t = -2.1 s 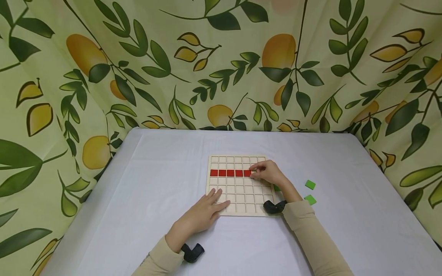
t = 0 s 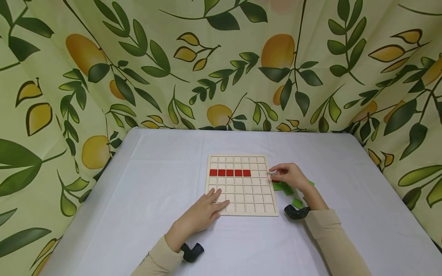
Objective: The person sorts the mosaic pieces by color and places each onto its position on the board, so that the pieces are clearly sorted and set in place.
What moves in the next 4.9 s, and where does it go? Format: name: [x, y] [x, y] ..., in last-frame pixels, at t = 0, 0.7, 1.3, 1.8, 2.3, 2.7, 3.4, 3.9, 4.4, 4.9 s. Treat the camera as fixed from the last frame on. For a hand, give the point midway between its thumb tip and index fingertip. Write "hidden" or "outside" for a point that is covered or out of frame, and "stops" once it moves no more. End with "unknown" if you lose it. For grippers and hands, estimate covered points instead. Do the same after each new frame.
red square mosaic tile: [275, 179] [275, 179] [274, 178] [274, 176] [273, 173] [274, 173] [274, 174] [272, 172] [269, 173] [265, 173]

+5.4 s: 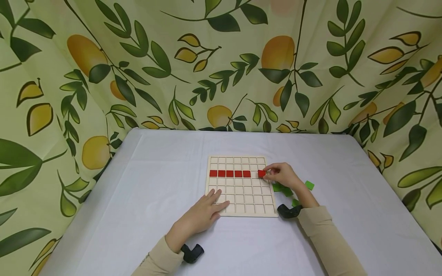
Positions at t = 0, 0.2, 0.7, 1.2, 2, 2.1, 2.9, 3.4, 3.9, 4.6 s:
right hand: [267, 175] [266, 175] [263, 175] [261, 175] [260, 175] [260, 175] [261, 175] [267, 178] [279, 181] [297, 185]

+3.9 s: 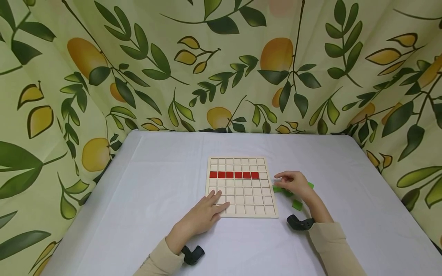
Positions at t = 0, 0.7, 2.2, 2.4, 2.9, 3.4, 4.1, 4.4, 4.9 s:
green square mosaic tile: [311, 186] hidden [309, 186] [308, 185] [305, 182] [298, 178] [288, 178] [283, 179] [276, 182]
right hand: [279, 182] [296, 185] [317, 189] [316, 189] [312, 185] [305, 181] [294, 180] [289, 181] [282, 184]

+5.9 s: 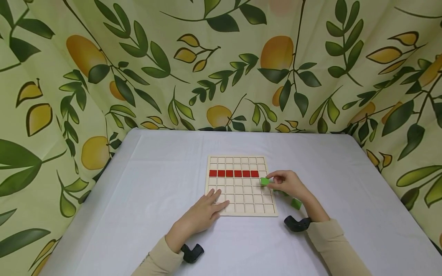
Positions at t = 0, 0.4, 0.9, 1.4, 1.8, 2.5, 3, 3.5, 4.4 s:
green square mosaic tile: [265, 182] [261, 181] [255, 182] [250, 184] [245, 183] [237, 182] [231, 181] [226, 181] [219, 181]
right hand: [270, 184] [266, 184] [260, 185] [254, 187] [249, 187] [241, 184] [235, 183] [229, 183] [221, 184]

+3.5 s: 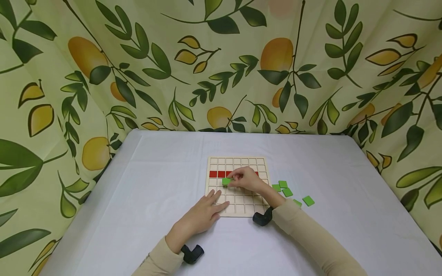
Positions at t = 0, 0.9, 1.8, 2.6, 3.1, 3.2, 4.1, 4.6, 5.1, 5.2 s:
green square mosaic tile: [227, 182] [219, 181] [213, 181] stops
right hand: [229, 184] [221, 185] [216, 183] [215, 183] [217, 183] [218, 183] [231, 183] [241, 183] [252, 183] [255, 183]

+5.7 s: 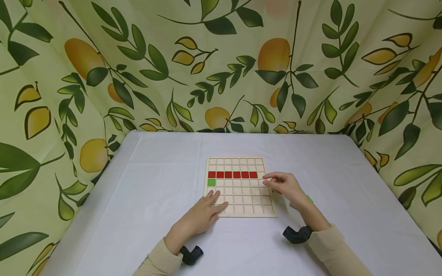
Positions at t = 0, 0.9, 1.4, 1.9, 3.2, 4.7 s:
right hand: [266, 182] [287, 182] [296, 189] [303, 195] [314, 202] [311, 199]

